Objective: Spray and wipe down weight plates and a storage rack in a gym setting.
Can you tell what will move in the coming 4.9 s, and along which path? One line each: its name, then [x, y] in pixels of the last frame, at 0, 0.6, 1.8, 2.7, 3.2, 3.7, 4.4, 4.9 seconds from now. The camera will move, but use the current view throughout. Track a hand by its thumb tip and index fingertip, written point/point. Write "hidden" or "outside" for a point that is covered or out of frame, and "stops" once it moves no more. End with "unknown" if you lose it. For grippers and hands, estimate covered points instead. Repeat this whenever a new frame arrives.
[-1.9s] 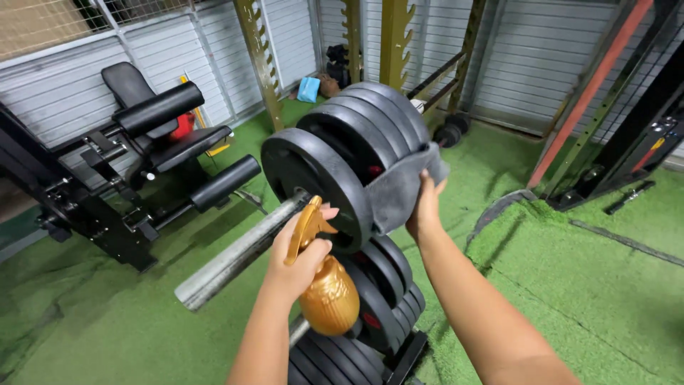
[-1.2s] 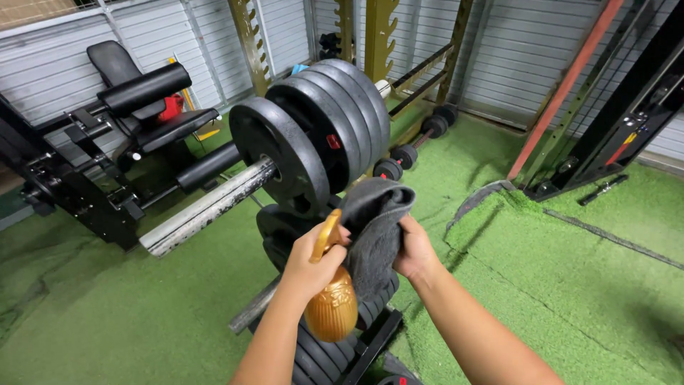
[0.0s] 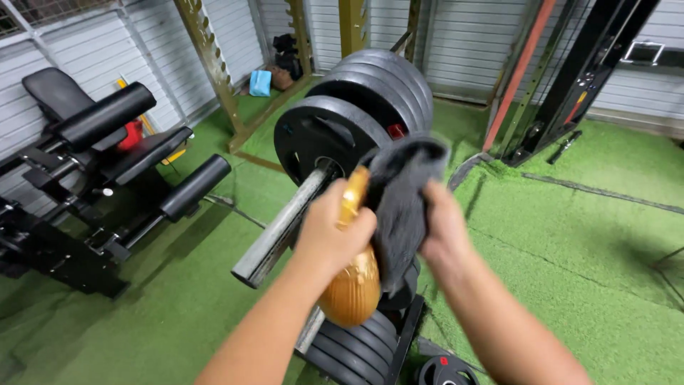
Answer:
gold spray bottle: [348, 273] [273, 185] [282, 183] [278, 179] [261, 173] [279, 184] [277, 192] [272, 194]
gray cleaning cloth: [404, 203] [398, 170] [415, 133] [372, 134] [358, 111] [370, 123] [407, 253] [360, 166]
left hand: [371, 214]/[359, 201] [286, 138]/[291, 129] [300, 139]/[296, 131] [291, 141]/[290, 121] [279, 132]/[290, 114] [283, 148]/[291, 112] [281, 160]/[293, 130] [276, 157]/[287, 139]
right hand: [426, 180]/[412, 171] [395, 155]/[381, 127] [367, 139]/[364, 113] [370, 176]/[359, 156] [325, 137]/[312, 114] [342, 162]/[333, 120] [402, 220]/[416, 204] [366, 181]/[363, 162]

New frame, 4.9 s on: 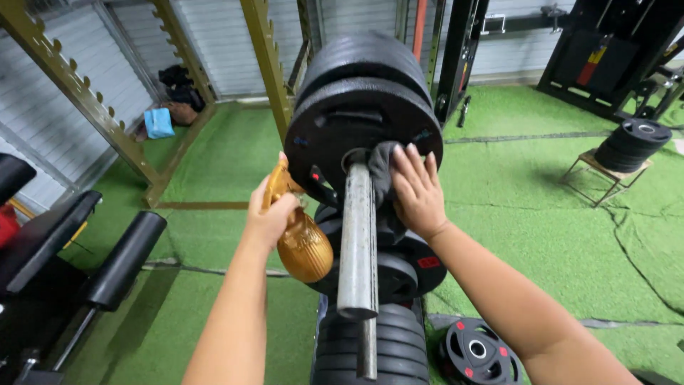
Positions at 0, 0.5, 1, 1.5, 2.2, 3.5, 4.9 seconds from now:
gold spray bottle: [301, 238] [284, 255] [276, 266] [275, 270] [292, 255] [315, 248] [324, 193]
gray cleaning cloth: [387, 176] [325, 228] [325, 210] [305, 191] [414, 174] [385, 147] [438, 173]
black weight plate with grip holes: [363, 150] [363, 150] [363, 150] [363, 150] [363, 150] [363, 150] [387, 153]
left hand: [294, 196]/[296, 173] [279, 209]/[275, 169] [266, 226]/[258, 185] [266, 232]/[257, 193] [286, 216]/[284, 176] [304, 211]/[303, 185] [329, 153]/[326, 115]
right hand: [396, 190]/[391, 172] [319, 225]/[311, 219] [337, 220]/[321, 203] [321, 208]/[308, 193] [421, 182]/[409, 170] [315, 169]/[314, 163] [431, 167]/[430, 135]

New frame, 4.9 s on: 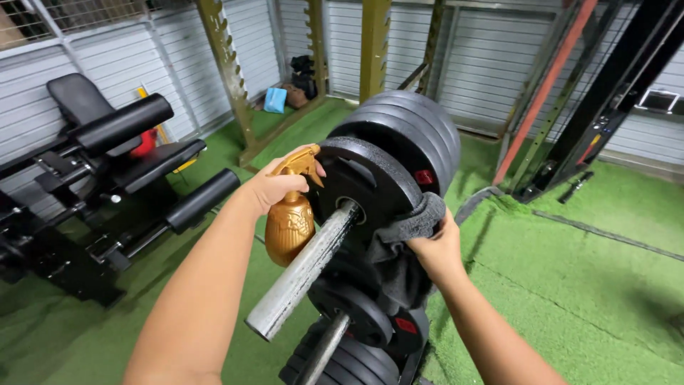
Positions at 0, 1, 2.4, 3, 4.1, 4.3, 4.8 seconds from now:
gold spray bottle: [290, 219] [239, 291] [136, 381] outside [519, 304] [523, 285] [510, 265]
gray cleaning cloth: [408, 241] [377, 300] [292, 364] outside outside outside [636, 203]
black weight plate with grip holes: [361, 203] [324, 255] [226, 302] [319, 364] [602, 240] [588, 219] [541, 195]
left hand: [304, 186]/[321, 152] [238, 255]/[256, 230] [121, 332]/[141, 293] outside/[218, 384] [510, 257]/[511, 220] [510, 242]/[514, 223] [488, 232]/[484, 213]
right hand: [401, 232]/[416, 201] [364, 293]/[395, 244] [280, 339]/[309, 289] [405, 377]/[410, 317] outside outside [635, 170]/[620, 144]

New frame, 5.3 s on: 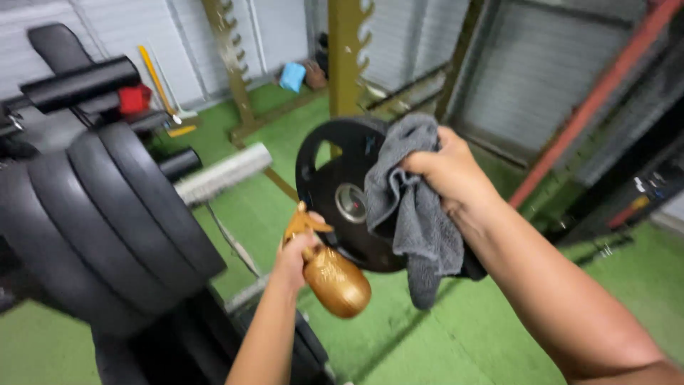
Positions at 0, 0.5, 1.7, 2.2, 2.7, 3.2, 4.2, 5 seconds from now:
gold spray bottle: [332, 275] [331, 275] [319, 265] [332, 278] [367, 265] [296, 211] [181, 139] [236, 203]
gray cleaning cloth: [415, 203] [366, 168] [275, 156] [280, 150] [308, 93] [317, 201] [268, 222] [242, 97]
black weight plate with grip holes: [356, 198] [326, 185] [251, 184] [263, 179] [272, 164] [226, 150] [238, 169] [195, 133]
left hand: [310, 233]/[315, 214] [313, 246]/[318, 226] [289, 245]/[283, 227] [314, 263]/[307, 236] [366, 255]/[355, 213] [309, 142]/[285, 127] [223, 68]/[232, 82] [233, 173]/[225, 156]
right hand: [402, 155]/[400, 130] [347, 121]/[339, 119] [218, 107]/[236, 110] [234, 95]/[249, 99] [335, 20]/outside [307, 162]/[286, 176] [251, 190]/[232, 198] [256, 78]/[231, 77]

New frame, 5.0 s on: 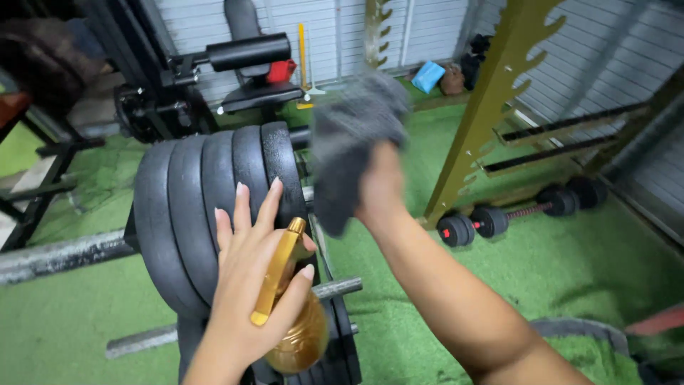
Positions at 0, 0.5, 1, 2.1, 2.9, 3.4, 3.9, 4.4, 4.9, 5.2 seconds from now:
gold spray bottle: [295, 321] [323, 309] [325, 311] [272, 301] [276, 298] [287, 297] [316, 310] [317, 293] [315, 304] [307, 316]
gray cleaning cloth: [353, 144] [318, 182] [331, 193] [321, 176] [294, 125] [331, 242] [332, 221] [299, 155] [326, 206] [292, 131]
left hand: [306, 273]/[303, 246] [328, 275]/[322, 245] [330, 277]/[333, 246] [280, 244]/[275, 200] [283, 259]/[287, 226] [295, 259]/[298, 231] [331, 267]/[323, 246] [326, 263]/[321, 240] [328, 262]/[318, 242] [323, 270]/[307, 249]
right hand: [378, 128]/[350, 116] [333, 198]/[306, 204] [333, 208]/[316, 208] [321, 180]/[311, 168] [286, 110]/[274, 121] [335, 253]/[335, 226] [330, 247]/[322, 235] [297, 186]/[285, 187] [332, 239]/[321, 227] [301, 151]/[300, 123]

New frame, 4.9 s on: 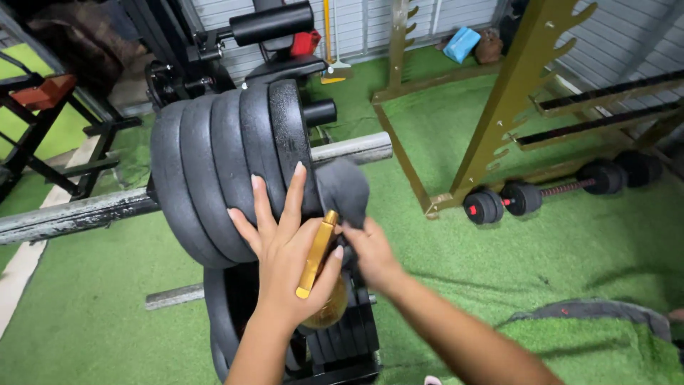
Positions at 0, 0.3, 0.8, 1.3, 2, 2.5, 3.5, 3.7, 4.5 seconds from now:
gold spray bottle: [324, 294] [315, 305] [306, 311] [289, 320] [254, 294] [234, 315] [322, 351] outside outside
gray cleaning cloth: [342, 192] [307, 114] [313, 115] [323, 184] [318, 199] [256, 179] [370, 282] [422, 332] outside
left hand: [340, 252]/[330, 231] [333, 260]/[318, 238] [326, 272]/[320, 248] [312, 281]/[310, 247] [249, 247]/[241, 229] [229, 267]/[216, 231] [310, 301]/[303, 283] [340, 340]/[330, 322] outside/[377, 378]
right hand: [347, 227]/[337, 215] [316, 136]/[317, 106] [296, 102]/[289, 118] [336, 235]/[331, 208] [285, 267]/[279, 243] [221, 226]/[211, 192] [372, 265]/[393, 238] [422, 319]/[439, 284] outside/[377, 368]

